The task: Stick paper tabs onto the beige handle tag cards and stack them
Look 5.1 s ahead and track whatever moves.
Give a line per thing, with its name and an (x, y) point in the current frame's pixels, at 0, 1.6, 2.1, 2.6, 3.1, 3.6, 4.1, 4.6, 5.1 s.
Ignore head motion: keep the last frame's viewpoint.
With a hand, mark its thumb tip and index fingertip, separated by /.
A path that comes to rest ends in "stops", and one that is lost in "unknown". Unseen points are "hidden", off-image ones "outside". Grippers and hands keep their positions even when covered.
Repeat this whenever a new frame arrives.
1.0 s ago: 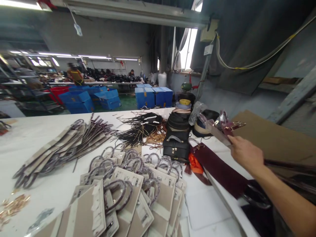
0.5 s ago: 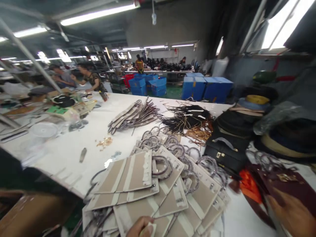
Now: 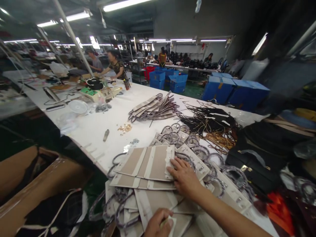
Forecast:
burgundy leather bag panel: (305, 217) outside outside outside stops
cream paper tape strip: hidden (194, 222) outside outside outside outside outside outside outside
beige card with handles: (147, 163) (164, 168) (168, 178) (182, 208) (179, 207) (179, 207) (179, 207) (179, 207) (184, 213)
right hand: (176, 182)/(167, 168) outside unknown

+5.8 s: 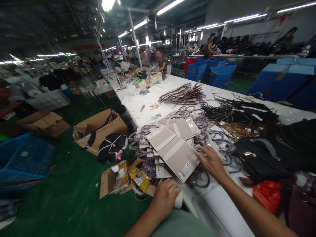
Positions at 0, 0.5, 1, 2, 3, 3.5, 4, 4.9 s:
cream paper tape strip: (178, 199) (179, 186) (182, 182) (177, 184) (179, 194) (180, 192) (175, 190) (186, 172)
left hand: (178, 189)/(179, 193) (181, 189)/(181, 173) (183, 185)/(182, 188) (177, 185)/(182, 184) (180, 189)/(181, 191) (180, 192)/(180, 195) (175, 185)/(175, 188) (188, 176)/(189, 168)
right hand: (197, 154)/(195, 150) (185, 180)/(185, 183) (185, 179)/(185, 178) (188, 161)/(185, 158) (185, 186)/(186, 189) (181, 171)/(181, 174) (183, 170)/(179, 165) (192, 168)/(188, 163)

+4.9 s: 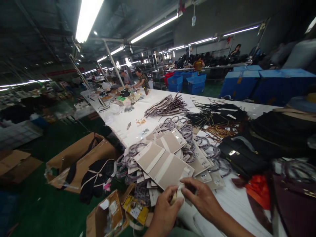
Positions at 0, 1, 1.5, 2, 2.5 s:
cream paper tape strip: (179, 196) (171, 162) (165, 176) (165, 175) (169, 179)
beige card with handles: (169, 142) (163, 137) (165, 139) (165, 139) (163, 138)
left hand: (182, 200)/(182, 189) (171, 159)/(172, 162) (169, 160)/(170, 162) (166, 164)/(168, 161) (171, 169)/(172, 167)
right hand: (184, 189)/(180, 184) (175, 142)/(176, 145) (179, 140)/(178, 140) (183, 139)/(181, 135) (173, 163)/(171, 164)

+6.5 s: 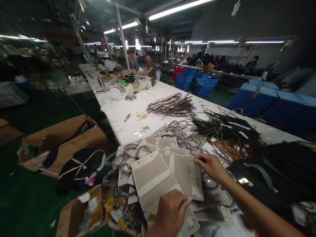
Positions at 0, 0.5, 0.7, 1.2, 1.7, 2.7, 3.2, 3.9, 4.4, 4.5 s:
cream paper tape strip: (188, 203) (176, 195) (175, 197) (172, 201) (171, 201) (170, 205) (171, 200) (170, 198) (171, 205) (170, 206)
beige card with handles: (183, 173) (182, 173) (182, 174) (191, 192) (182, 199) hidden hidden (177, 207) stops
left hand: (186, 201)/(187, 207) (179, 196)/(180, 199) (176, 201)/(178, 198) (174, 201)/(177, 200) (175, 196)/(177, 189) (179, 196)/(178, 197) (175, 197)/(177, 200) (172, 198)/(176, 199) (174, 198)/(178, 191) (175, 199)/(178, 195)
right hand: (195, 162)/(194, 166) (191, 160)/(188, 160) (191, 161)/(188, 155) (197, 174)/(194, 173) (197, 202)/(195, 197) (184, 193)/(182, 197) (180, 195)/(179, 196) (178, 185)/(178, 187) (181, 177)/(181, 178) (183, 176)/(182, 176)

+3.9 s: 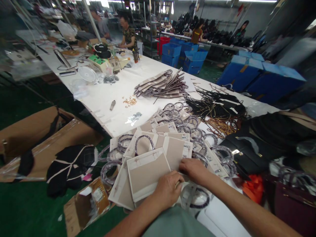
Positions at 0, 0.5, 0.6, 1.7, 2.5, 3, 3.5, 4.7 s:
cream paper tape strip: (179, 186) (180, 192) (180, 193) (181, 193) (171, 188) (178, 183) (185, 177) (157, 180)
left hand: (180, 186)/(185, 185) (182, 185)/(185, 177) (183, 186)/(185, 181) (182, 189)/(180, 193) (173, 177)/(171, 182) unknown
right hand: (183, 171)/(183, 173) (185, 163)/(185, 164) (188, 162)/(186, 162) (187, 182)/(188, 186) (183, 153)/(179, 148) (193, 148)/(189, 144) (196, 166)/(194, 170) (184, 137)/(183, 140)

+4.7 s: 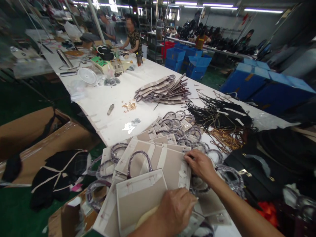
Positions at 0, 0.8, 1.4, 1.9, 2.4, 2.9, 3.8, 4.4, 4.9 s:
cream paper tape strip: (151, 216) (182, 192) (202, 227) outside (211, 234) (163, 225) (163, 215) (204, 230) outside
beige card with handles: hidden hidden (215, 188) (215, 188) (215, 188) (211, 190) (209, 187) (216, 205) (235, 212)
left hand: (193, 205)/(196, 206) (186, 189)/(187, 193) (209, 212)/(196, 215) outside (212, 236)/(215, 233) (208, 232)/outside (201, 217)/(205, 220) (212, 233)/outside outside/(222, 220)
right hand: (186, 157)/(185, 159) (185, 155)/(185, 149) (215, 211)/(210, 207) outside (223, 236)/outside (231, 205)/(226, 206) (227, 196)/(230, 194) outside/(239, 235) outside

